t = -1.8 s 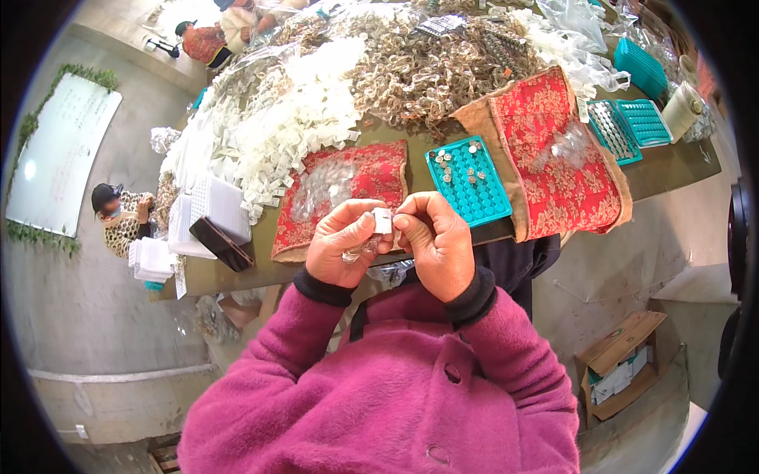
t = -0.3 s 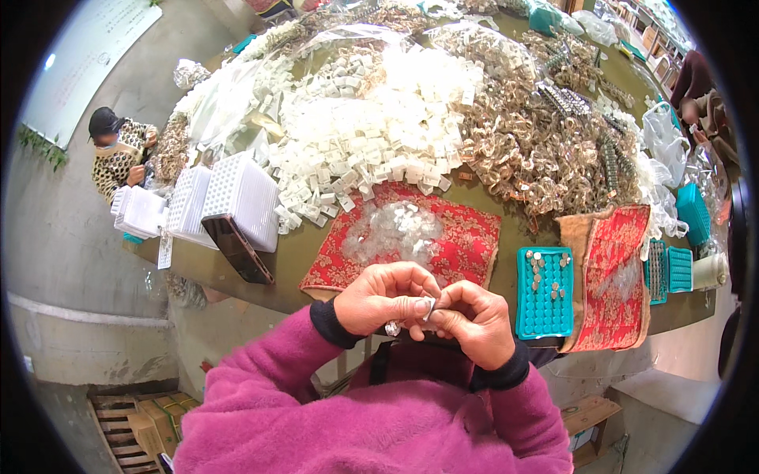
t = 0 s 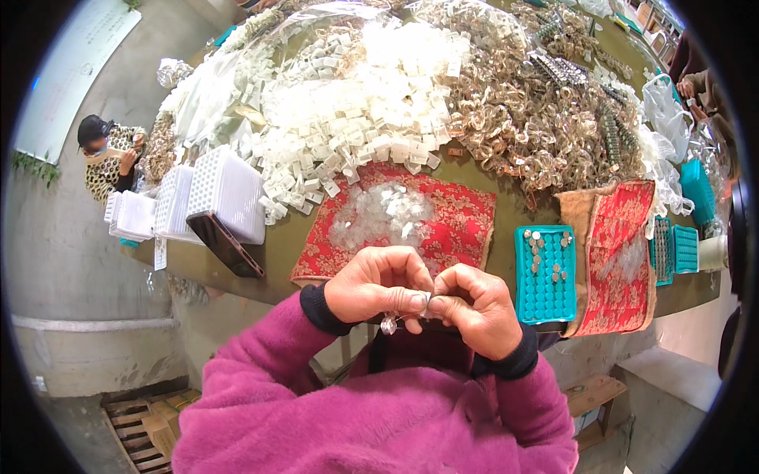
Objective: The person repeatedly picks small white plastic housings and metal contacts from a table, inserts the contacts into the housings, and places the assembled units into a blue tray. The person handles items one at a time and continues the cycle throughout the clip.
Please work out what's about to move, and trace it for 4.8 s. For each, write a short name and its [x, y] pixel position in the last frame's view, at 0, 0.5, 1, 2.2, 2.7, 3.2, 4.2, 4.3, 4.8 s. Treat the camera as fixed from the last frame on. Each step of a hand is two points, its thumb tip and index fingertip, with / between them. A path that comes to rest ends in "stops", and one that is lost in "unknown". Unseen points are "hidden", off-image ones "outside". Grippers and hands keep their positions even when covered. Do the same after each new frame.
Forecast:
white plastic housing with coiled wire: [425, 305] [428, 280] [428, 293] [428, 291] [422, 278] hidden hidden hidden hidden
small coiled wire bundle with metal contact: hidden hidden hidden hidden hidden hidden [448, 299] [445, 305] [457, 322]
left hand: [422, 304]/[425, 290] [414, 277]/[435, 261] [418, 287]/[430, 276] [416, 282]/[418, 276] [399, 267]/[419, 255] [409, 148]/[410, 134] [438, 300]/[444, 287] [440, 307]/[446, 292] [444, 321]/[450, 313]
right hand: [431, 306]/[437, 302] [448, 278]/[447, 270] [441, 295]/[446, 284] [440, 288]/[442, 287] [442, 284]/[444, 282] [435, 285]/[437, 283] [456, 301]/[463, 289] [453, 308]/[461, 297] [469, 324]/[472, 319]

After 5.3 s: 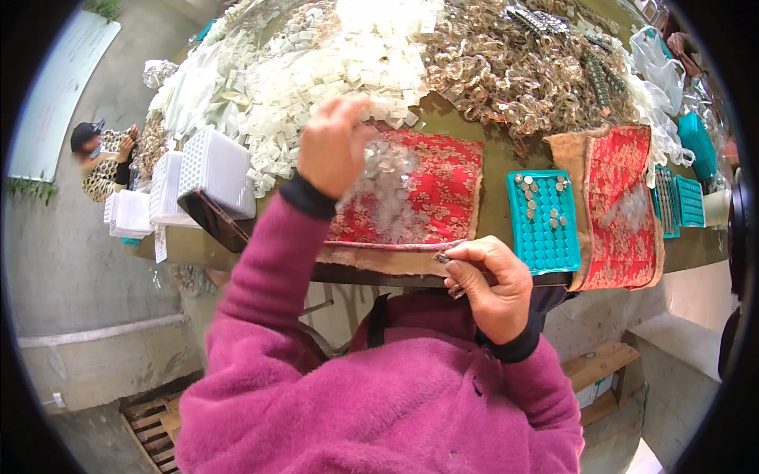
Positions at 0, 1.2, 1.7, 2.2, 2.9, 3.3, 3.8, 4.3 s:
small coiled wire bundle with metal contact: [451, 275] [505, 295] [501, 308] [501, 306] [503, 296] [513, 316] [512, 266] [515, 255]
white hinged plastic housing: hidden [475, 278] [478, 286] [480, 281] [484, 279] [488, 276] [484, 251] [493, 236]
left hand: [370, 132]/[372, 108] [480, 298]/[490, 261] [481, 302]/[490, 273] [483, 301]/[493, 270] [492, 287]/[505, 260] [496, 294]/[507, 268] [490, 261]/[503, 249] [493, 261]/[504, 243]
right hand: [452, 264]/[450, 256] [505, 280]/[519, 270] [493, 298]/[506, 289] [496, 297]/[504, 284] [505, 288]/[516, 281] [515, 291]/[513, 296] [563, 242]/[573, 221] [556, 232]/[563, 222]

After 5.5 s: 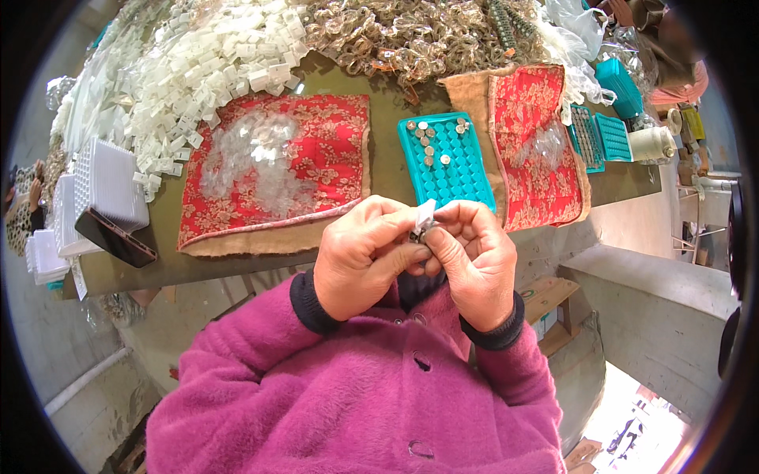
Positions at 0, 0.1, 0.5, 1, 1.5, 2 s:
small coiled wire bundle with metal contact: [419, 239] [418, 241] [410, 225] [410, 235] [410, 245] [417, 255]
white hinged plastic housing: [423, 220] [425, 221] [398, 195] [403, 190] [403, 208] [416, 226]
silver button cell: [445, 159] [445, 159] [445, 159] [404, 202] hidden hidden
left hand: [416, 249]/[425, 218] [416, 248]/[428, 220] [397, 217]/[414, 203] [399, 213]/[413, 198] [397, 226]/[412, 211] [408, 252]/[427, 230]
right hand: [431, 232]/[437, 215] [427, 229]/[434, 217] [459, 171]/[465, 160] [426, 216]/[418, 197] [428, 240]/[430, 216] [432, 264]/[431, 250]

